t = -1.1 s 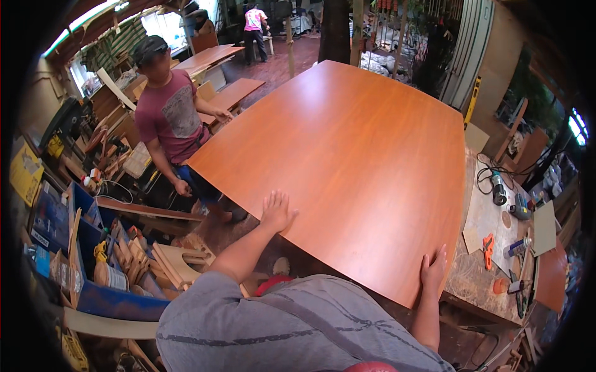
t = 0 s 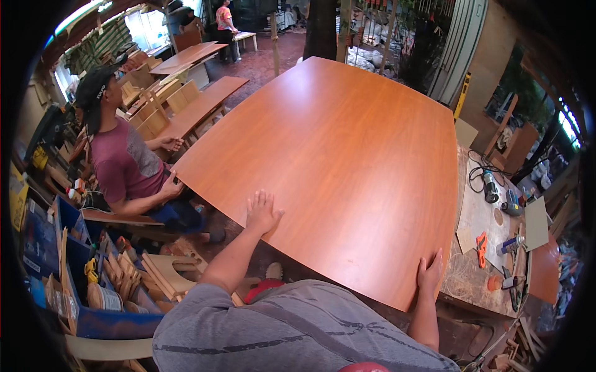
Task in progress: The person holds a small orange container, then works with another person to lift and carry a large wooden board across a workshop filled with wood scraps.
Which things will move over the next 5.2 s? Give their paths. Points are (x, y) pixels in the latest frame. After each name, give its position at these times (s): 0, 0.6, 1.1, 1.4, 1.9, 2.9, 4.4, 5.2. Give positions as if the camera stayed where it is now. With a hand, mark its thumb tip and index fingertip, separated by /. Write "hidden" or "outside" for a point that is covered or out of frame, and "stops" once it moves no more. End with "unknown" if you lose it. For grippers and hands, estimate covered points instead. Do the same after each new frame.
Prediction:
left hand: (281, 209)/(269, 191) (234, 165)/(225, 152) (237, 140)/(226, 132) unknown
right hand: (424, 257)/(441, 246) (412, 248)/(427, 245) (400, 241)/(419, 236) stops

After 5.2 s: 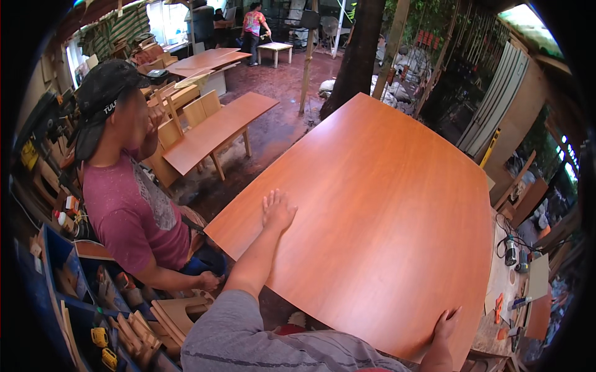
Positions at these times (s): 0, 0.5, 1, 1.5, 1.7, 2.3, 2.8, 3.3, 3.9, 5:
right hand: (447, 310)/(461, 304) (447, 310)/(461, 304) (447, 311)/(460, 306) (446, 310)/(460, 306) (444, 309)/(458, 303) (468, 348)/(473, 350) (458, 344)/(464, 342) (459, 344)/(461, 341) unknown

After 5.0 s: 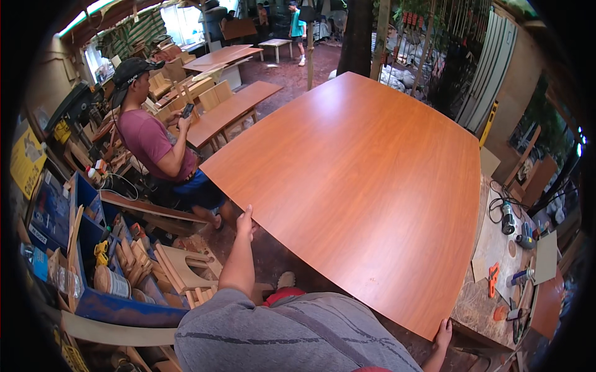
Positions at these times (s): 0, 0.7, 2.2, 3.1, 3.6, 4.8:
left hand: (249, 203)/(253, 207) (248, 203)/(252, 203) (212, 183)/(216, 183) (222, 189)/(235, 184) (228, 205)/(246, 194) unknown
right hand: (446, 317)/(448, 316) (447, 323)/(441, 320) (436, 329)/(428, 329) (434, 331)/(430, 325) (434, 332)/(431, 325) (444, 329)/(439, 323)

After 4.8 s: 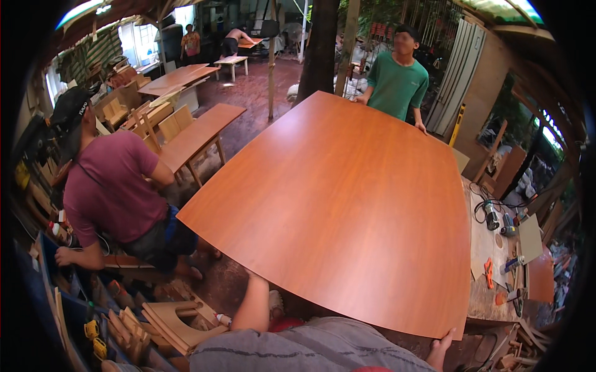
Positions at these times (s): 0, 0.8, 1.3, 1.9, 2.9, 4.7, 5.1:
large orange-brown wooden board: (349, 199) (344, 193) (322, 176) (285, 162) (224, 127) (213, 80) (222, 74)
right hand: (456, 326)/(448, 323) (457, 317)/(452, 316) (443, 311)/(452, 303) (422, 280)/(431, 271) (348, 165)/(345, 166) (270, 110)/(269, 113) (264, 111)/(262, 113)

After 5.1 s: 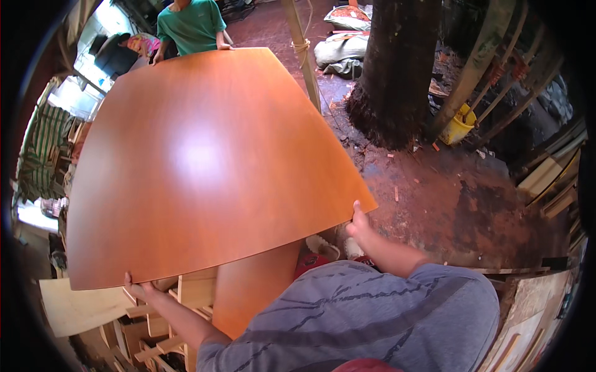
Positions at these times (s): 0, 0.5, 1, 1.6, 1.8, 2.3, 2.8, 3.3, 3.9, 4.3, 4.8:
large orange-brown wooden board: (205, 151) (177, 100) (185, 69) (197, 40) (201, 38) (221, 25) (225, 20) (222, 22) (211, 27) (205, 36) (210, 39)
left hand: (125, 270)/(124, 262) (109, 174)/(106, 166) (142, 103)/(134, 101) (167, 62)/(163, 59) (171, 62)/(168, 60) (190, 53)/(194, 53) (201, 48)/(205, 48) (197, 51)/(204, 56) (184, 62)/(189, 64) (179, 71)/(183, 71) (179, 73)/(183, 75)
right hand: (357, 199)/(351, 197) (327, 173)/(323, 173) (317, 139)/(311, 140) (302, 90)/(293, 89) (303, 72)/(297, 75) (311, 25)/(309, 30) (302, 12)/(302, 16) (287, 14)/(288, 20) (260, 24)/(263, 29) (249, 31)/(252, 36) (244, 40)/(247, 46)

